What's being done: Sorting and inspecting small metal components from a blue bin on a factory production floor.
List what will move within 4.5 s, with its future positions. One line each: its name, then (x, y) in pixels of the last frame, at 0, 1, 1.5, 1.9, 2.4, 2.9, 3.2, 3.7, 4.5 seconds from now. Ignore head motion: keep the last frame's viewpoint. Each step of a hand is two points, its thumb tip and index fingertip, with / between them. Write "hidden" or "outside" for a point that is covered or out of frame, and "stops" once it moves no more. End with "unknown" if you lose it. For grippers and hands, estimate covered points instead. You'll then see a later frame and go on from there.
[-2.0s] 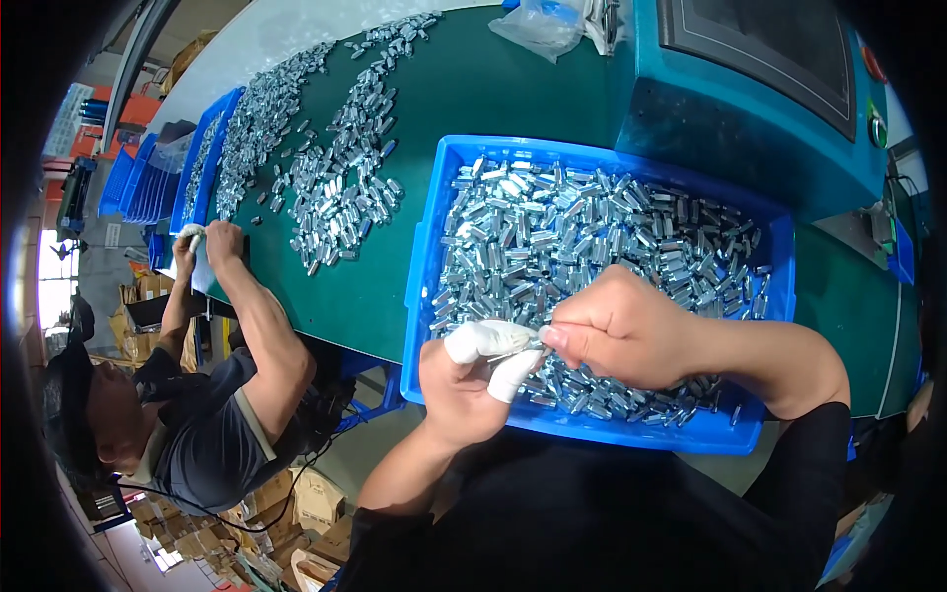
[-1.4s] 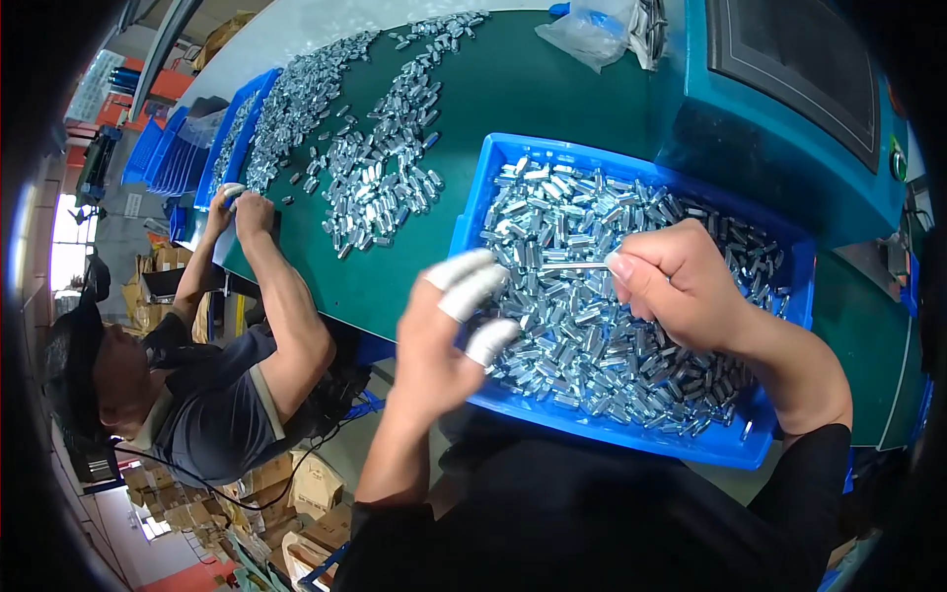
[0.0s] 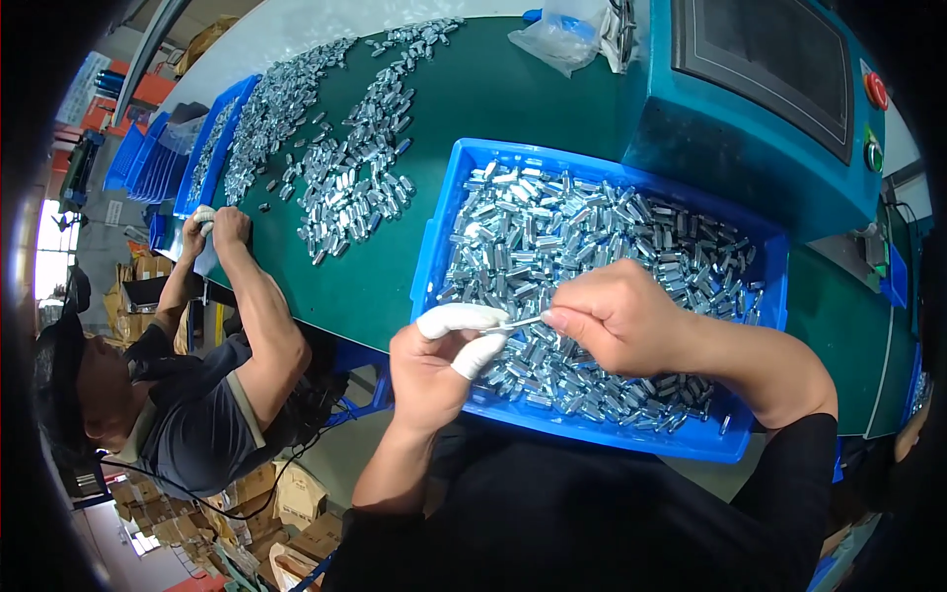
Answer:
thin metal gauge rod: (527, 321) (539, 321) (540, 294) (538, 295) (530, 311) (539, 347) (535, 344) (538, 336) (540, 267)
silver hex coupling nut: hidden hidden hidden (371, 273) (485, 318) (524, 349) (522, 350) (520, 341) hidden
left hand: (496, 340)/(490, 320) (503, 343)/(496, 327) (346, 258)/(338, 239) (369, 277)/(367, 265) (479, 327)/(474, 305) (518, 359)/(518, 345) (524, 360)/(521, 345) (528, 346)/(518, 336) (405, 218)/(410, 198)
right hand: (554, 316)/(574, 325) (577, 303)/(606, 341) (575, 281)/(601, 325) (572, 280)/(599, 324) (565, 296)/(590, 333) (547, 345)/(576, 363) (540, 336)/(576, 379) (548, 333)/(580, 362) (569, 261)/(590, 300)

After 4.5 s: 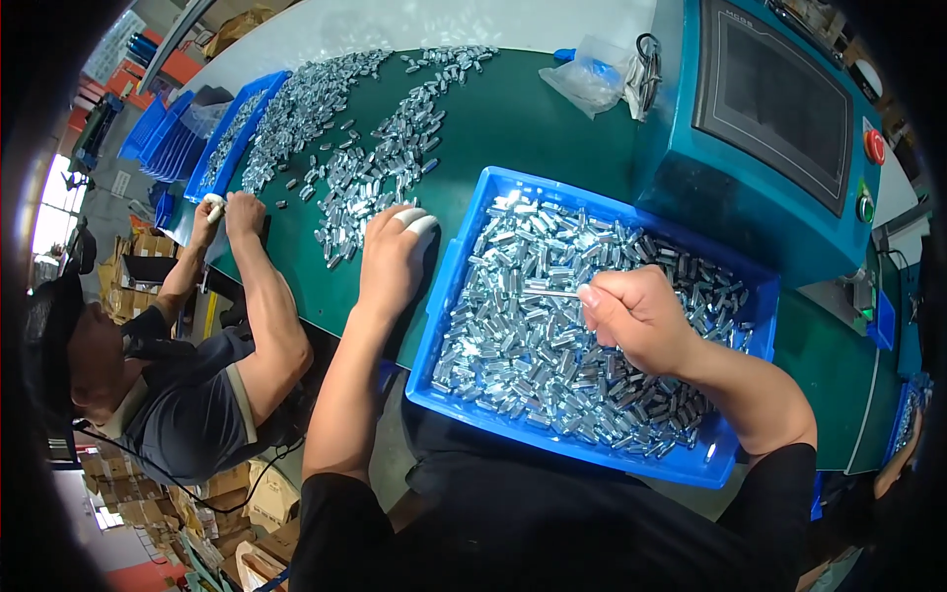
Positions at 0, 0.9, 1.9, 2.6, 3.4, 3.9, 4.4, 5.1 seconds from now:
thin metal gauge rod: (555, 293) (541, 329) (547, 351) (552, 304) (548, 303) (536, 322) (544, 345) (551, 358)
silver hex coupling nut: hidden (498, 328) (533, 352) hidden hidden hidden hidden hidden
silver hex coupling nut: hidden hidden hidden hidden (421, 262) (493, 325) (515, 348) (535, 365)
left hand: (424, 234)/(432, 215) (481, 329)/(487, 307) (534, 365)/(531, 340) (423, 246)/(413, 225) (425, 267)/(420, 255) (499, 338)/(495, 314) (521, 357)/(517, 336) (551, 373)/(548, 351)
right hand: (583, 290)/(597, 328) (577, 326)/(596, 353) (556, 354)/(575, 383) (596, 301)/(601, 336) (586, 301)/(590, 332) (568, 322)/(589, 341) (565, 348)/(578, 351) (559, 355)/(581, 385)

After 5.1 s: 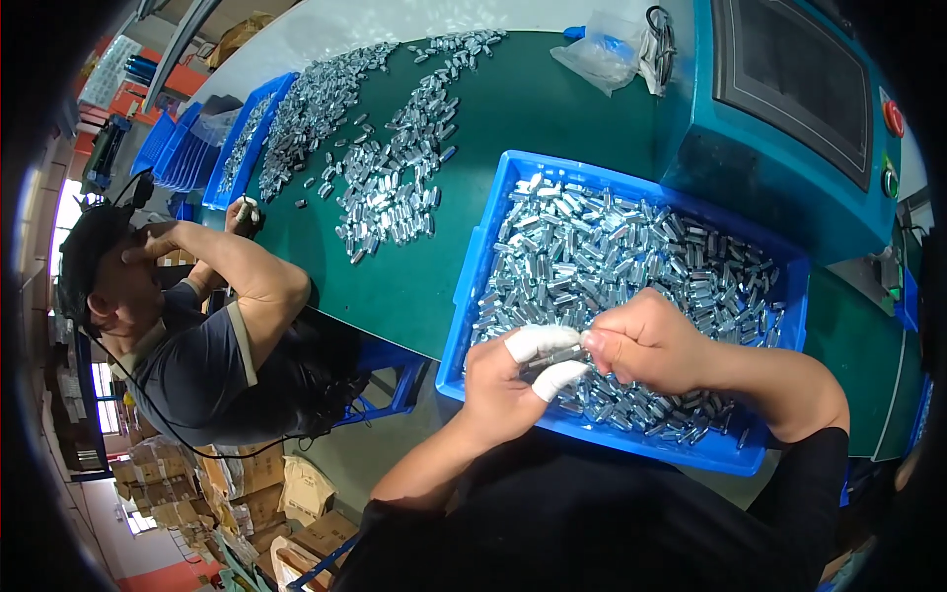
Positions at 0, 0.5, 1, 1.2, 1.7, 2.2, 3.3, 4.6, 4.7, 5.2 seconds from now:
thin metal gauge rod: (580, 345) (584, 291) (573, 307) (583, 302) (596, 310) (615, 330) (575, 295) (572, 297) (572, 296) (562, 321)
silver hex coupling nut: hidden hidden hidden hidden (556, 318) (586, 344) hidden hidden hidden hidden
bunch of silver hex nuts: hidden hidden hidden hidden hidden hidden (403, 193) (412, 235) (408, 244) (408, 244)
left hand: (581, 360)/(576, 337) (437, 254)/(422, 224) (441, 248)/(434, 233) (459, 258)/(455, 247) (568, 322)/(571, 303) (601, 354)/(595, 304) (435, 211)/(414, 175) (443, 235)/(444, 218) (409, 246)/(423, 242) (502, 318)/(502, 302)
right hand: (588, 342)/(611, 372) (627, 281)/(639, 319) (612, 299)/(633, 326) (617, 301)/(634, 327) (620, 304)/(646, 332) (614, 326)/(649, 354) (613, 290)/(637, 322) (607, 294)/(627, 325) (606, 293)/(626, 324) (595, 319)/(619, 339)

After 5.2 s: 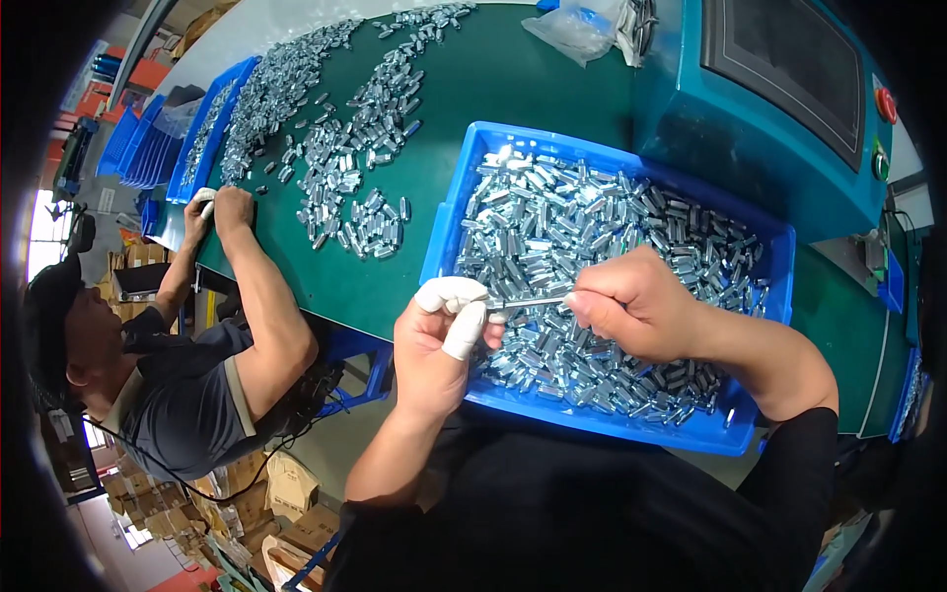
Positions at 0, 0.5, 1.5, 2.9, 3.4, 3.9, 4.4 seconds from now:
thin metal gauge rod: (537, 302) (547, 316) (575, 243) (538, 304) (550, 324) (560, 333) (549, 304)
silver hex coupling nut: (493, 306) (511, 320) hidden hidden hidden hidden hidden
silver hex coupling nut: hidden hidden hidden (492, 310) (517, 326) (542, 337) (503, 317)
left hand: (473, 300)/(472, 283) (517, 327)/(513, 305) (494, 315)/(460, 261) (484, 317)/(479, 295) (515, 329)/(512, 314) (546, 342)/(543, 330) (502, 320)/(500, 306)
right hand: (573, 299)/(599, 319) (572, 323)/(592, 326) (615, 242)/(626, 287) (574, 294)/(586, 318) (569, 327)/(586, 325) (569, 331)/(587, 348) (587, 290)/(604, 325)

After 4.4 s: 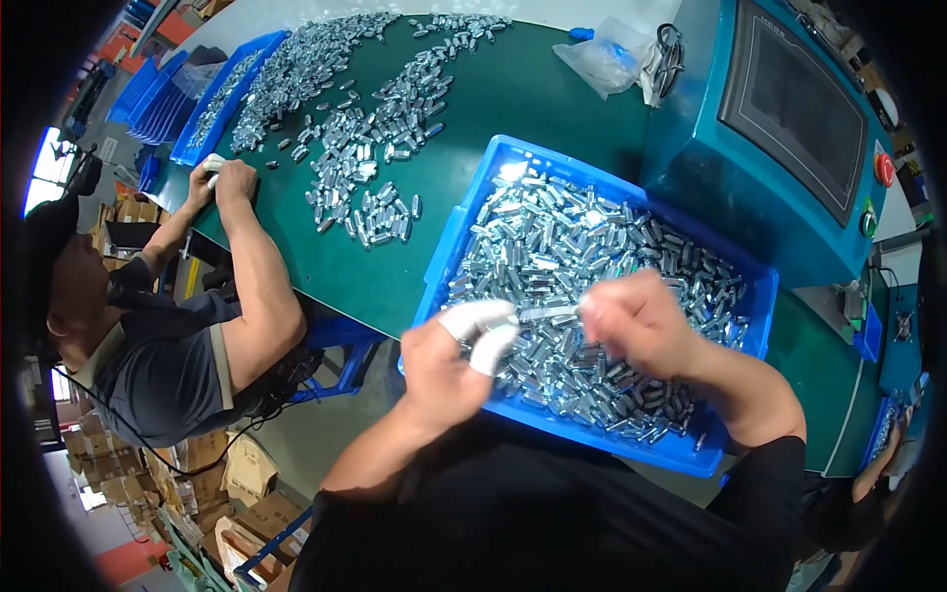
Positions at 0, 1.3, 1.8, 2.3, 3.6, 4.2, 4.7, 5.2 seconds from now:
thin metal gauge rod: (550, 312) (546, 319) (555, 330) (567, 282) (555, 323) (566, 340) (567, 297) (560, 296)
silver hex coupling nut: hidden (516, 318) (539, 335) hidden hidden hidden hidden hidden
silver hex coupling nut: hidden hidden hidden hidden (524, 325) (552, 344) hidden hidden
left hand: (503, 323)/(503, 309) (520, 327)/(517, 308) (545, 339)/(547, 323) (470, 281)/(465, 248) (527, 333)/(529, 312) (548, 348)/(546, 328) (411, 234)/(401, 208) (415, 245)/(413, 227)
right hand: (588, 303)/(597, 339) (573, 320)/(583, 328) (560, 324)/(582, 363) (607, 279)/(615, 318) (577, 325)/(594, 339) (576, 330)/(598, 361) (606, 291)/(622, 330) (597, 292)/(613, 326)

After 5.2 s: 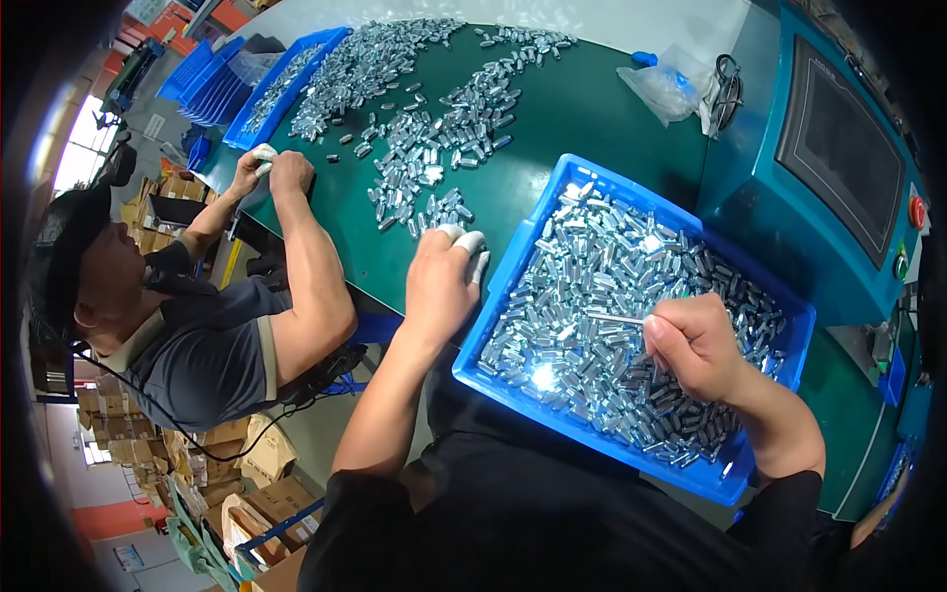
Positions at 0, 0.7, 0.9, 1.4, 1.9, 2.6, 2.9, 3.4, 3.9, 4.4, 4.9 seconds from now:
thin metal gauge rod: (618, 318) (616, 331) (605, 330) (608, 337) (617, 364) (612, 356) (632, 314) (615, 326) (619, 330) (621, 340) (630, 361)
silver hex coupling nut: hidden (574, 332) (563, 328) (567, 330) (600, 364) (583, 352) hidden hidden hidden hidden hidden
silver hex coupling nut: hidden hidden hidden hidden hidden hidden hidden hidden (577, 327) (588, 340) (607, 364)
left hand: (476, 254)/(477, 235) (572, 337)/(574, 316) (561, 339)/(564, 317) (566, 336)/(568, 318) (599, 372)/(598, 360) (585, 354)/(583, 344) (548, 300)/(539, 256) (469, 244)/(470, 227) (573, 327)/(589, 311) (597, 346)/(594, 336) (614, 376)/(611, 356)
right hand: (654, 318)/(664, 351) (647, 333)/(662, 356) (638, 337)/(650, 359) (636, 343)/(661, 360) (620, 371)/(638, 391) (638, 357)/(655, 378) (672, 317)/(680, 355) (652, 331)/(665, 358) (649, 330)/(669, 365) (632, 346)/(646, 359) (633, 350)/(648, 388)

